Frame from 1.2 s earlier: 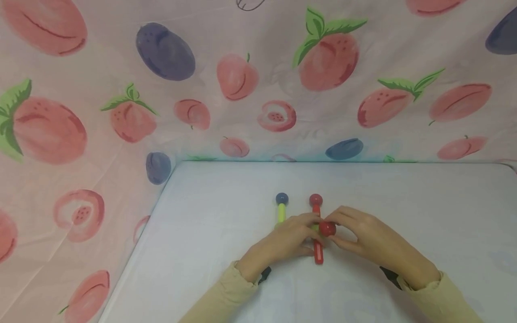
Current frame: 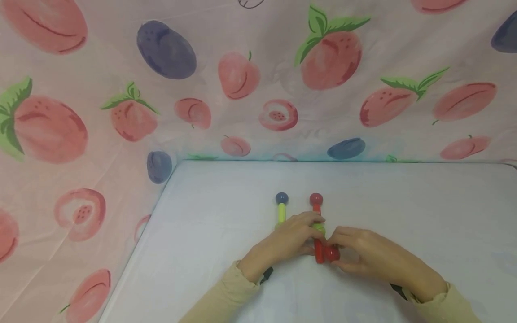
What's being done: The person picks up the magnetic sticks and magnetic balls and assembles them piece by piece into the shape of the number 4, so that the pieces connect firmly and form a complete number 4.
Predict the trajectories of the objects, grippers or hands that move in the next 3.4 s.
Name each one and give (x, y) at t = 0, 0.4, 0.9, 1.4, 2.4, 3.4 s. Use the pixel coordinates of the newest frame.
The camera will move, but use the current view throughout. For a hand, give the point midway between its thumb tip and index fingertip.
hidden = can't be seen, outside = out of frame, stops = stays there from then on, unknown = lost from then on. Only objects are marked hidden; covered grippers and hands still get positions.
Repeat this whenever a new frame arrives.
red magnetic ball: (331, 254) (331, 265) (328, 269) (325, 270) stops
right hand: (331, 259) (329, 269) (326, 272) (324, 273) (321, 272) unknown

